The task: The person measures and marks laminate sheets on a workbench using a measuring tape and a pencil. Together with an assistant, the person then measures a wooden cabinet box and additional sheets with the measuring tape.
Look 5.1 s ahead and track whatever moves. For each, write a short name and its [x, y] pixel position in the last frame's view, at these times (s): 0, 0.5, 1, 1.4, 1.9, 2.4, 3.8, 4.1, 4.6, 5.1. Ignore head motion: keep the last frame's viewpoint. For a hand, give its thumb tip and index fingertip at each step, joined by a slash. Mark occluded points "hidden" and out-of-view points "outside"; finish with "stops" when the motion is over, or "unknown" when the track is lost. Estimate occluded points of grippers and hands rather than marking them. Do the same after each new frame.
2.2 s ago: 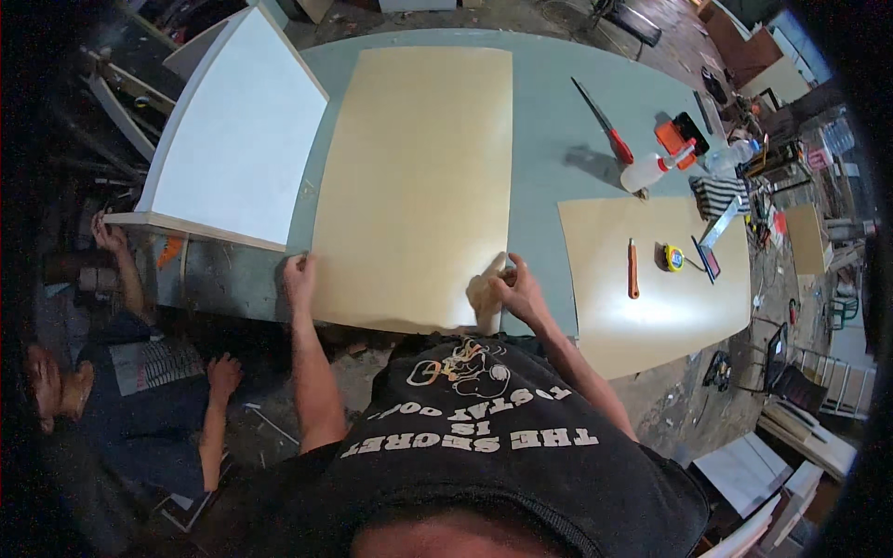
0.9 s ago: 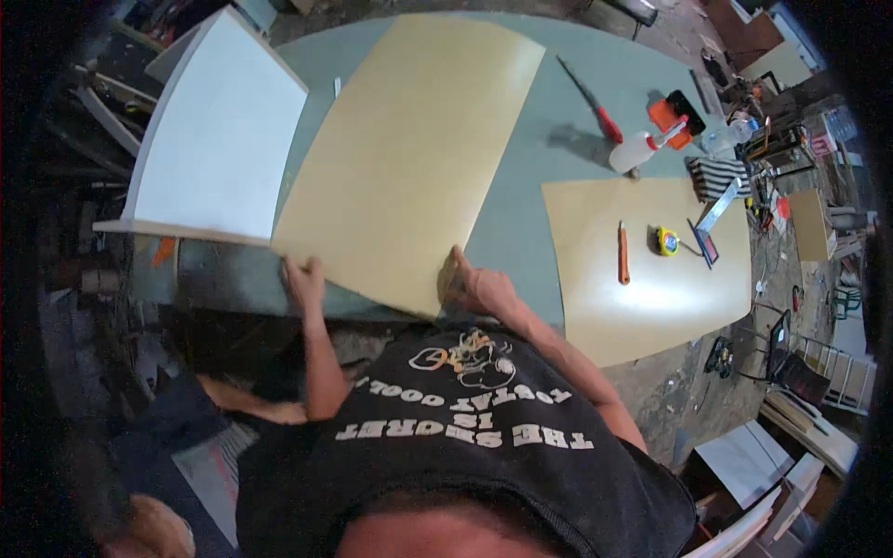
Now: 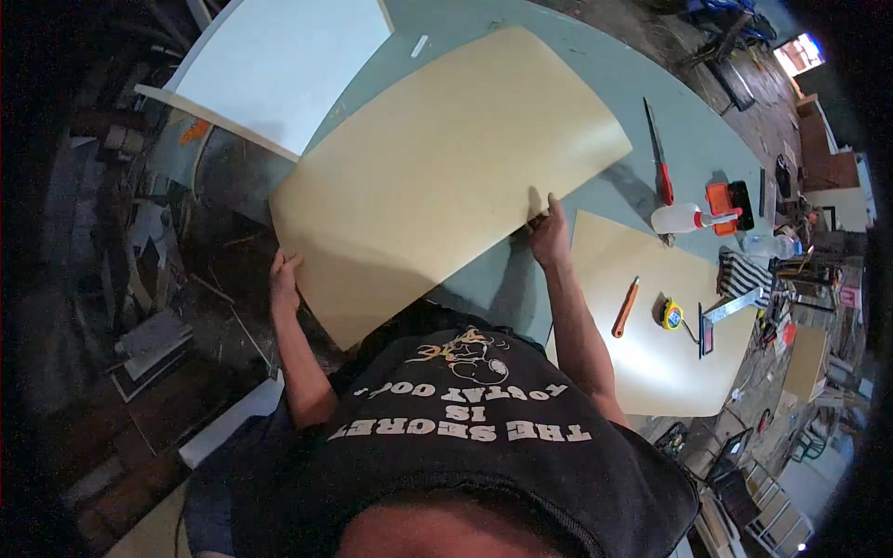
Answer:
large beige laminate sheet: [440, 174] [453, 203] [454, 224] [473, 253] [475, 273] [481, 237] [480, 199] [477, 199] [485, 196] [476, 196]
white wooden cabinet box: [279, 67] [279, 67] [279, 67] [279, 67] [279, 67] [279, 67] [261, 47] [245, 79] stops
left hand: [299, 252]/[296, 242] [291, 262]/[287, 252] [281, 255]/[274, 248] [289, 246]/[287, 234] [291, 248]/[293, 235] [320, 195]/[301, 176] [274, 105]/[242, 108] [327, 161]/[300, 143] [356, 183]/[346, 161] [418, 245]/[420, 225]
right hand: [553, 197]/[534, 192] [579, 222]/[572, 214] [575, 266]/[568, 257] [590, 327]/[578, 327] [581, 368]/[573, 359] [561, 345]/[555, 338] [545, 295]/[538, 312] [539, 297]/[534, 323] [630, 314]/[659, 303] [676, 311]/[685, 306]

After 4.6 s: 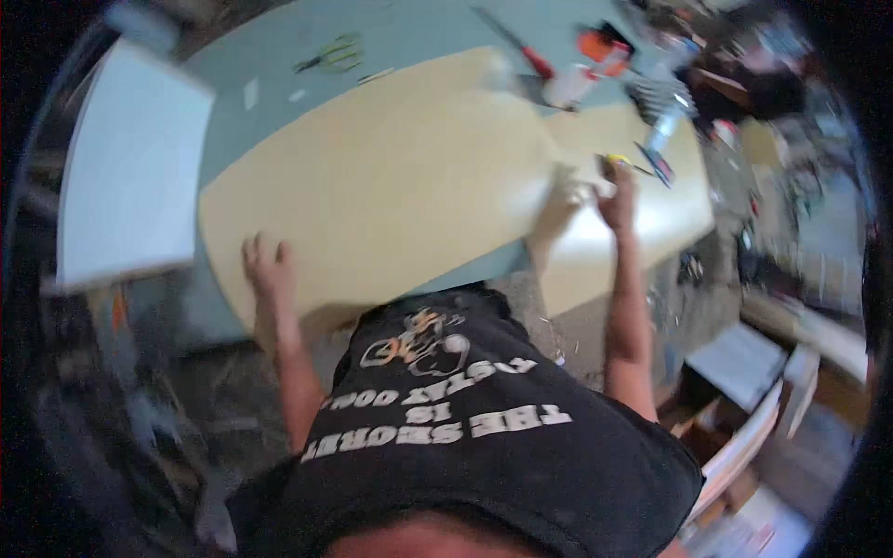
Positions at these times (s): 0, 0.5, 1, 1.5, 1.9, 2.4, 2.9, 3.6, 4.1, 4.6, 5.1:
yellow and blue tape measure: [614, 166] [628, 158] [389, 294] [405, 272] [435, 240] [438, 223] stops
left hand: [280, 253]/[258, 243] [369, 263]/[358, 245] [395, 285]/[398, 284] [256, 335]/[254, 333] stops
right hand: [582, 186]/[598, 160] [617, 156]/[621, 147] [407, 304]/[386, 264] [435, 275]/[424, 259] [451, 247]/[445, 229] [445, 237]/[449, 219] [444, 237]/[447, 219] stops

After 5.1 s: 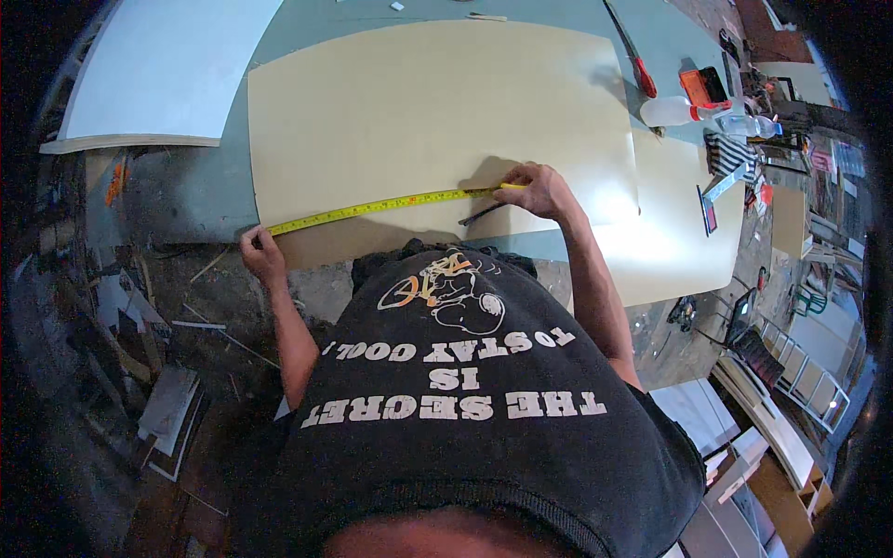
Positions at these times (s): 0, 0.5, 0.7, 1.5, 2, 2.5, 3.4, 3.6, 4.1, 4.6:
yellow and blue tape measure: [515, 186] [514, 186] [514, 185] [492, 193] [445, 210] [422, 217] [457, 227] [436, 223] [410, 230] [418, 226]
left hand: [261, 228]/[259, 228] [262, 229]/[258, 228] [262, 228]/[257, 228] [261, 226]/[260, 226] [262, 220]/[261, 220] [402, 183]/[399, 174] [465, 198]/[465, 201] [455, 201]/[450, 200] [428, 209]/[423, 205] [435, 206]/[424, 207]
right hand: [501, 194]/[507, 185] [502, 195]/[508, 186] [501, 194]/[507, 186] [482, 203]/[493, 187] [437, 228]/[439, 202] [419, 208]/[416, 194] [483, 198]/[479, 199] [497, 176]/[492, 180] [628, 178]/[619, 178] [636, 193]/[632, 199]

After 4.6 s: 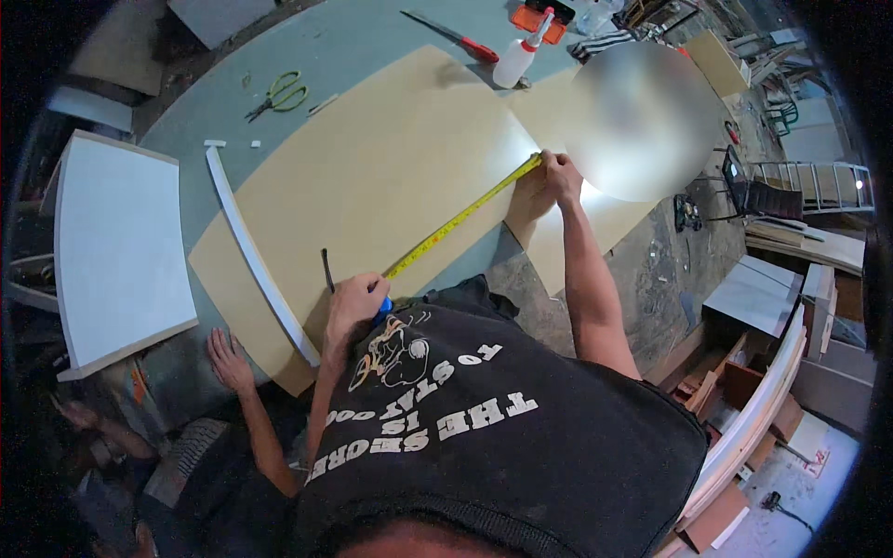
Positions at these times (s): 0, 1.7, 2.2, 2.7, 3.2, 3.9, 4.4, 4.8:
yellow and blue tape measure: [380, 304] [362, 251] [323, 244] [116, 256] [37, 272] [32, 329] [30, 324] [31, 321]
left hand: [381, 281]/[376, 286] [339, 231]/[341, 233] [245, 275]/[252, 265] [187, 350]/[180, 347] [188, 321]/[189, 321] stops
right hand: [546, 150]/[549, 158] [374, 218]/[358, 172] [326, 255]/[306, 235] [136, 291]/[113, 279] [53, 386]/[43, 374] [49, 397]/[44, 391] [43, 378]/[40, 375] [47, 380]/[44, 378]

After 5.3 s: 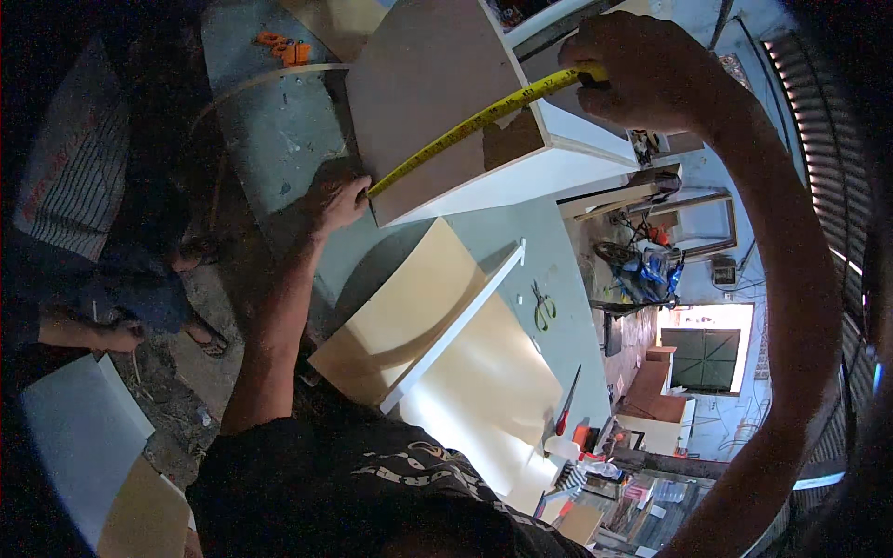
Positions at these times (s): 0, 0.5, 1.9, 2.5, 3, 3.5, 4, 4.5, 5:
yellow and blue tape measure: [592, 73] [571, 73] [455, 469] [400, 420] [436, 446] [439, 476] [478, 472] [442, 458] [421, 453]
left hand: [362, 199]/[365, 184] [359, 204]/[359, 193] [435, 417]/[436, 408] [297, 325]/[287, 316] [300, 335]/[292, 326] [314, 343]/[302, 333] [507, 415]/[503, 406] [471, 456]/[459, 457] [452, 454]/[440, 453]
right hand: [590, 87]/[580, 60] [566, 100]/[561, 79] [452, 469]/[451, 457] [407, 432]/[407, 413] [438, 454]/[439, 439] [441, 484]/[439, 466] [477, 472]/[474, 458] [507, 484]/[498, 474] [514, 477]/[513, 475]

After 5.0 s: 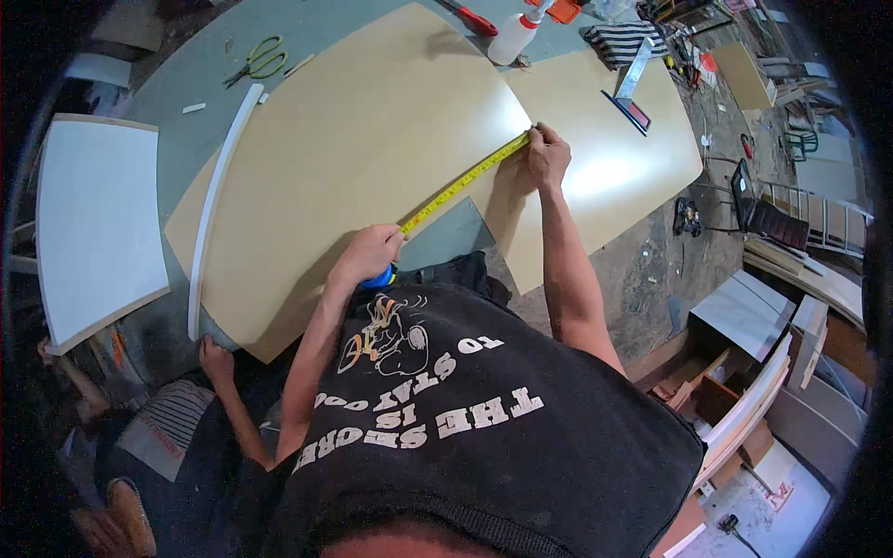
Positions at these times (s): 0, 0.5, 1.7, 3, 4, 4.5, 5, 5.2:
yellow and blue tape measure: [378, 275] [336, 308] [346, 300] [353, 295] stops
blue pencil: [624, 113] [624, 113] [586, 108] [377, 200] [382, 201] [380, 204] stops
left hand: [398, 235]/[395, 246] [350, 267]/[343, 279] [351, 266]/[339, 269] [354, 264]/[343, 271] [358, 267]/[352, 261] [356, 264]/[348, 267] stops
right hand: [535, 129]/[539, 123] [527, 134]/[529, 131] [604, 71]/[593, 73] [363, 232]/[372, 234] stops

